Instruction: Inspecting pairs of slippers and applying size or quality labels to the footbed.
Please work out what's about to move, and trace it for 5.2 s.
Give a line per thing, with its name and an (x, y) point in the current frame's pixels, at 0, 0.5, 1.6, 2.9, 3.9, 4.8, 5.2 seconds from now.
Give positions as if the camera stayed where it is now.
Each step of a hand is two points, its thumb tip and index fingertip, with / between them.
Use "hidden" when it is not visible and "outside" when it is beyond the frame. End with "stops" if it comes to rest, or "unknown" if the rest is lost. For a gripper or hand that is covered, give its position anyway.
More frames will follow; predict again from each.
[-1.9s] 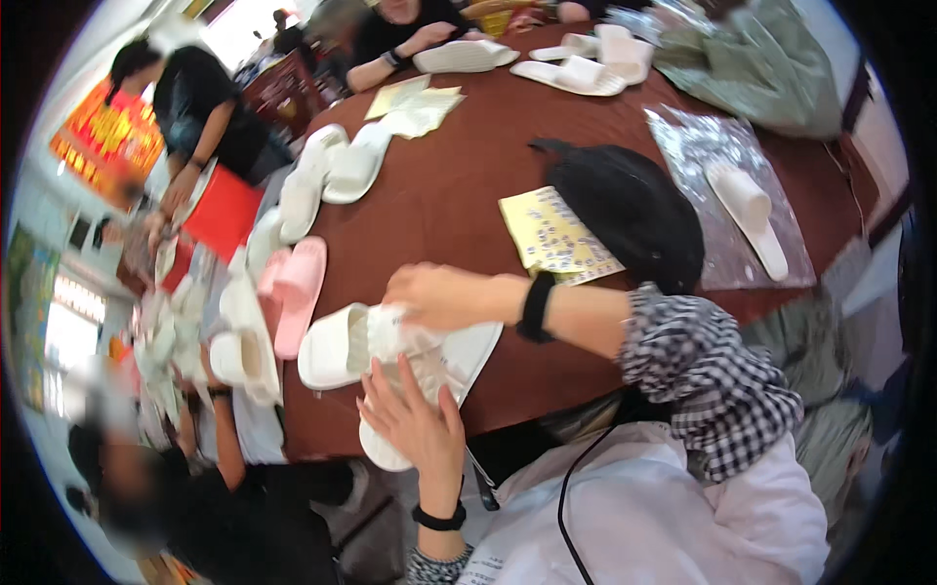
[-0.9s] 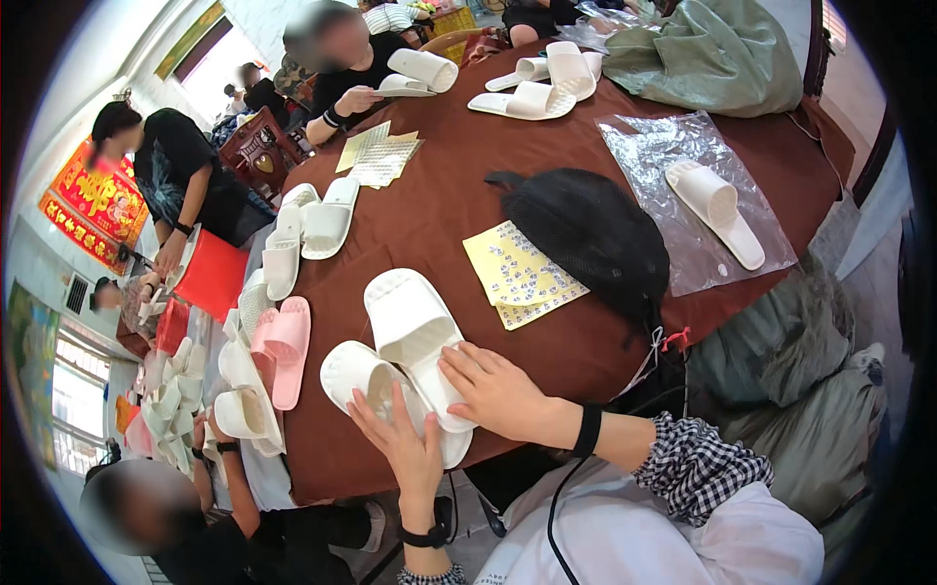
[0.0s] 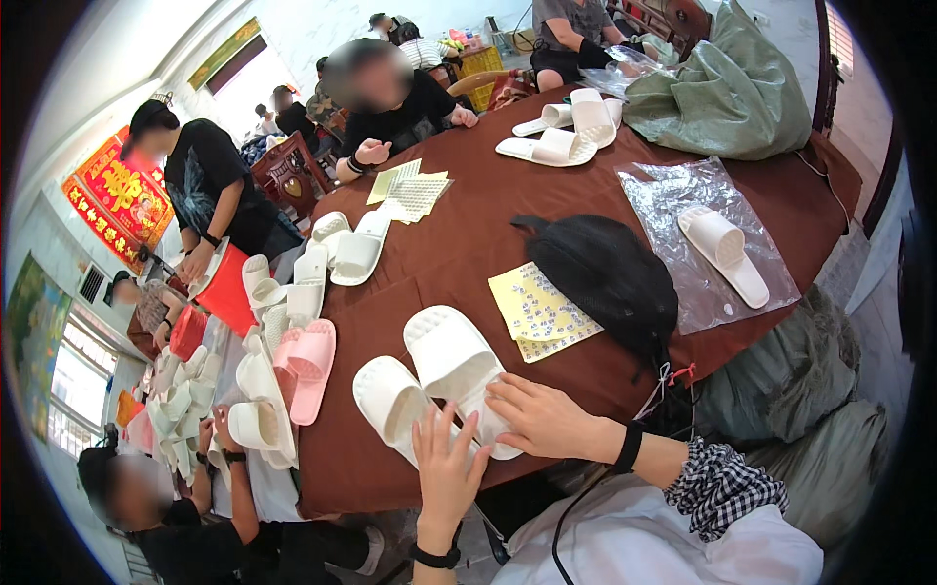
left hand: (488, 448)/(476, 415) (494, 446)/(485, 413) (510, 439)/(497, 409) (493, 419)/(484, 408) (496, 421)/(487, 415) (501, 423)/(493, 415) (504, 424)/(495, 415)
right hand: (499, 439)/(490, 400) (502, 402)/(499, 395) (511, 397)/(505, 388) (502, 404)/(501, 397) (502, 413)/(500, 403) (503, 415)/(506, 403) (508, 418)/(507, 405)

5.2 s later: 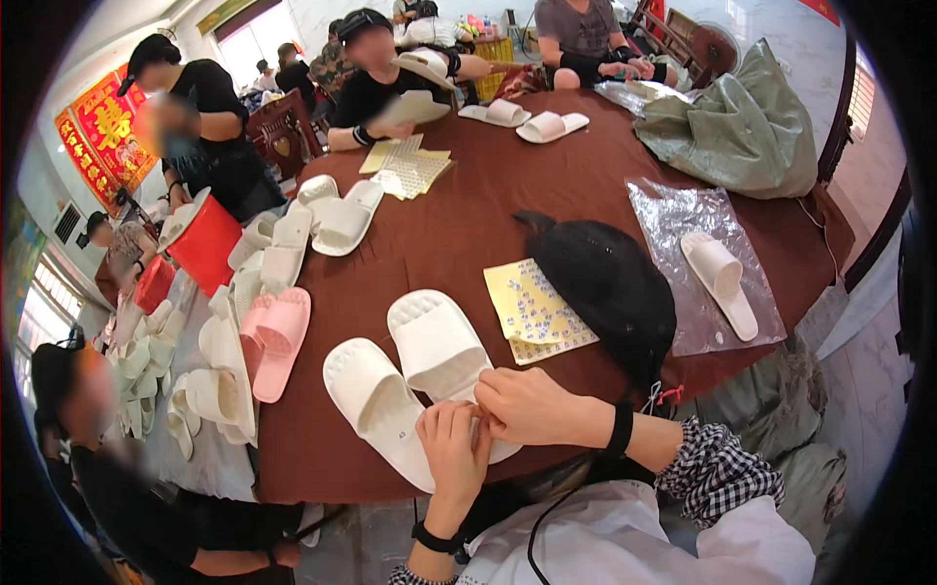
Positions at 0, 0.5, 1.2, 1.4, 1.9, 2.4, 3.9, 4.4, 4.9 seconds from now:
white slide slipper: (448, 366) (451, 369) (455, 384) (457, 365) stops
left hand: (485, 424)/(477, 413) (481, 427)/(475, 415) (476, 429)/(471, 416) (479, 426)/(474, 413) (451, 449)/(451, 440) (396, 472)/(390, 456) (402, 438)/(392, 429) stops
right hand: (491, 418)/(492, 405) (491, 417)/(497, 405) (495, 421)/(495, 406) (496, 430)/(494, 412) (513, 303)/(514, 294) (499, 303)/(500, 293) (424, 416)/(415, 414) (413, 426)/(408, 420) (411, 426)/(408, 415)

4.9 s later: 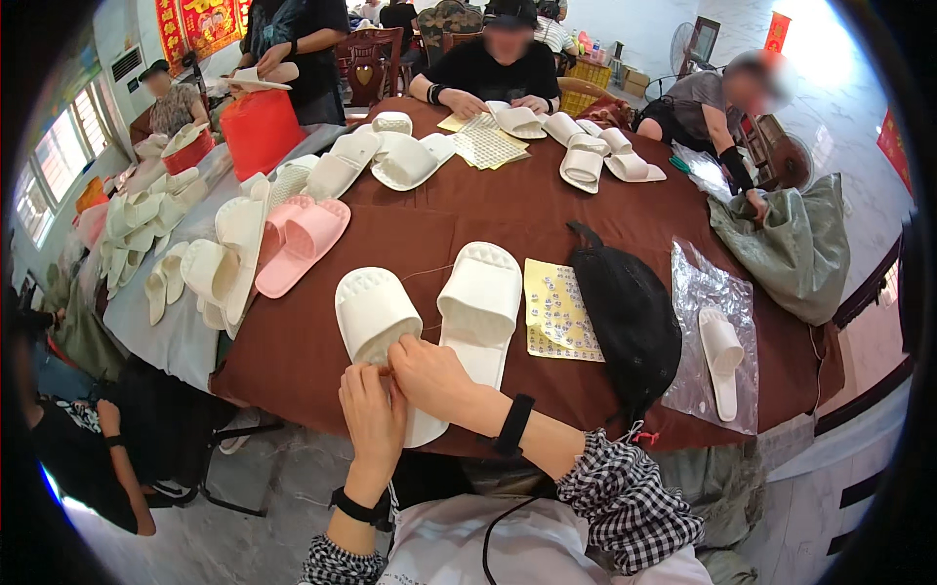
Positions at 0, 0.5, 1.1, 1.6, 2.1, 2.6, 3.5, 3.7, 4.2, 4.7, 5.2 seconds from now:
white slide slipper: (477, 317) (477, 317) (477, 317) (477, 317) (473, 338) (471, 335) (478, 349) stops
left hand: (392, 385)/(385, 372) (397, 392)/(394, 372) (395, 397)/(392, 374) (410, 407)/(399, 374) (431, 422)/(431, 382) (430, 434)/(430, 391) (428, 428)/(412, 374) (453, 439)/(439, 384) (454, 439)/(451, 391) stops
right hand: (400, 374)/(402, 362) (523, 298)/(526, 301) (536, 284)/(540, 282) (538, 289)/(535, 283) (451, 328)/(456, 287) (438, 339)/(440, 285) (538, 281)/(535, 272) (557, 276)/(554, 274) (537, 291)/(536, 291) (533, 307)/(532, 303) (530, 304)/(533, 301)

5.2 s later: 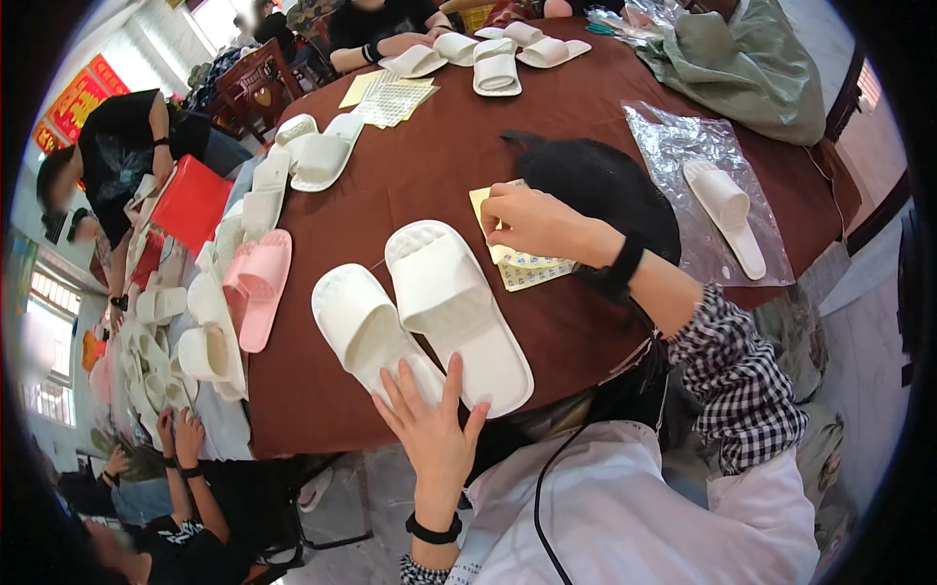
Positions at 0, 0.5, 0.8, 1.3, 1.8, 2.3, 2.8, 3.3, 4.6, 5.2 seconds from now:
left hand: (481, 404)/(453, 362) (479, 406)/(449, 374) (434, 405)/(410, 381) (423, 402)/(396, 371) (421, 400)/(404, 372) (417, 395)/(405, 376) (418, 397)/(402, 369) (420, 395)/(403, 366) (421, 399)/(404, 370) (420, 406)/(404, 378)
right hand: (493, 238)/(496, 233) (444, 345)/(446, 340) (404, 355)/(406, 350) (402, 360)/(406, 350) (401, 361)/(398, 347) (399, 357)/(387, 340) (439, 376)/(415, 368) (434, 376)/(418, 367) (437, 376)/(419, 368) (446, 380)/(427, 371)

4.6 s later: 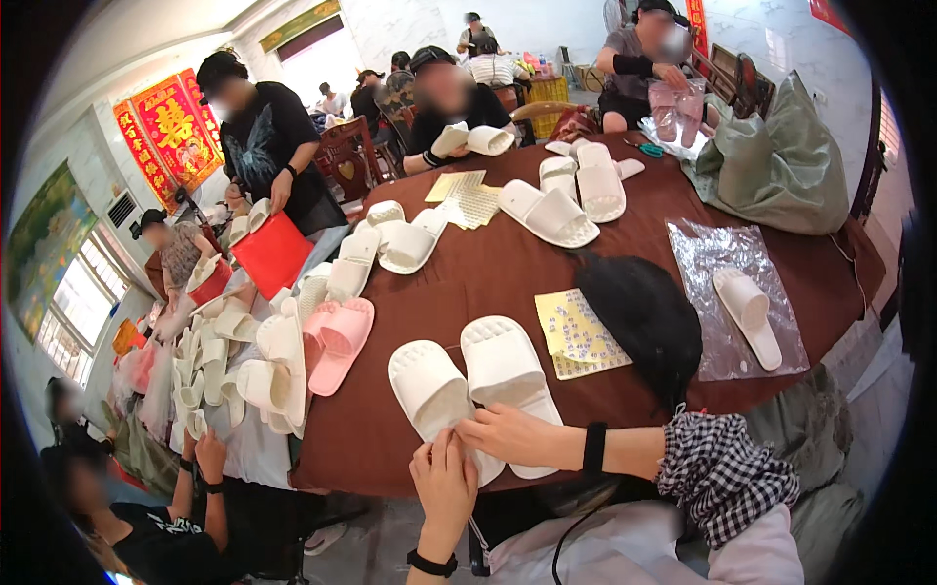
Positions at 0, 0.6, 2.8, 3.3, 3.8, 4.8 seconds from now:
white slide slipper: (511, 389) (511, 389) (388, 352) (352, 318) (355, 328) (355, 328)
white slide slipper: (439, 407) (437, 407) (352, 329) (321, 310) (324, 321) (324, 321)
white slide slipper: (548, 214) (548, 214) hidden hidden hidden (398, 399)
white slide slipper: (599, 180) (599, 180) hidden hidden hidden (463, 415)
left hand: (467, 461)/(458, 435) (465, 467)/(456, 441) (376, 416)/(369, 379) (351, 369)/(342, 339) (390, 387)/(379, 353) (434, 478)/(412, 451)

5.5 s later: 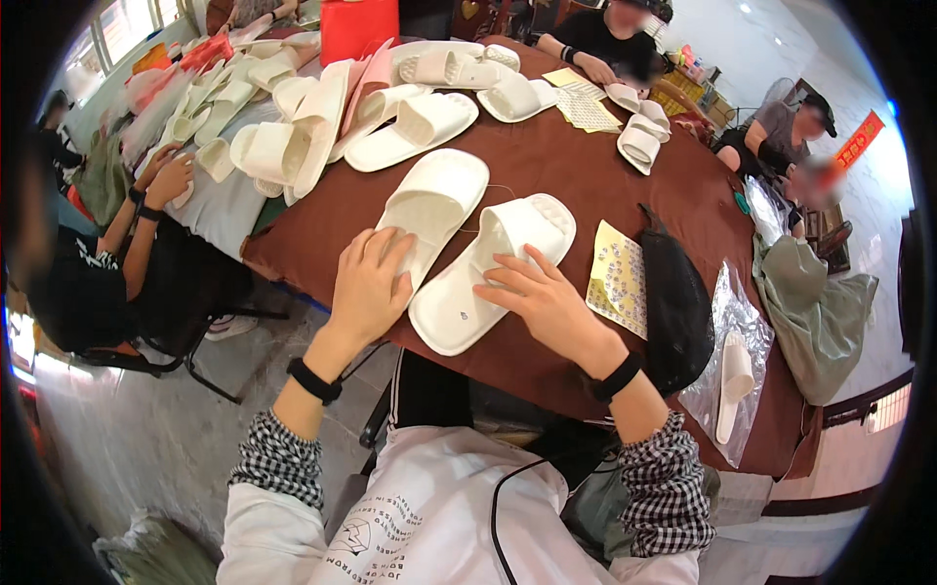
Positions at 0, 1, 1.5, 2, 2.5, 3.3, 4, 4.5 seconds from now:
white slide slipper: (425, 219) (454, 254) stops
white slide slipper: (490, 273) (532, 260) (534, 258) (532, 257) (532, 265) stops
left hand: (407, 278)/(410, 238) (441, 291)/(442, 285) (478, 304)/(480, 299) (481, 304)/(483, 287) (488, 324)/(506, 301) (480, 334)/(519, 321) stops
right hand: (518, 301)/(486, 283) (484, 347)/(491, 318) (491, 314)/(497, 304) (493, 311)/(500, 299) (629, 258)/(630, 258) (622, 266)/(622, 267) (619, 266)/(620, 266) (615, 244)/(615, 242)

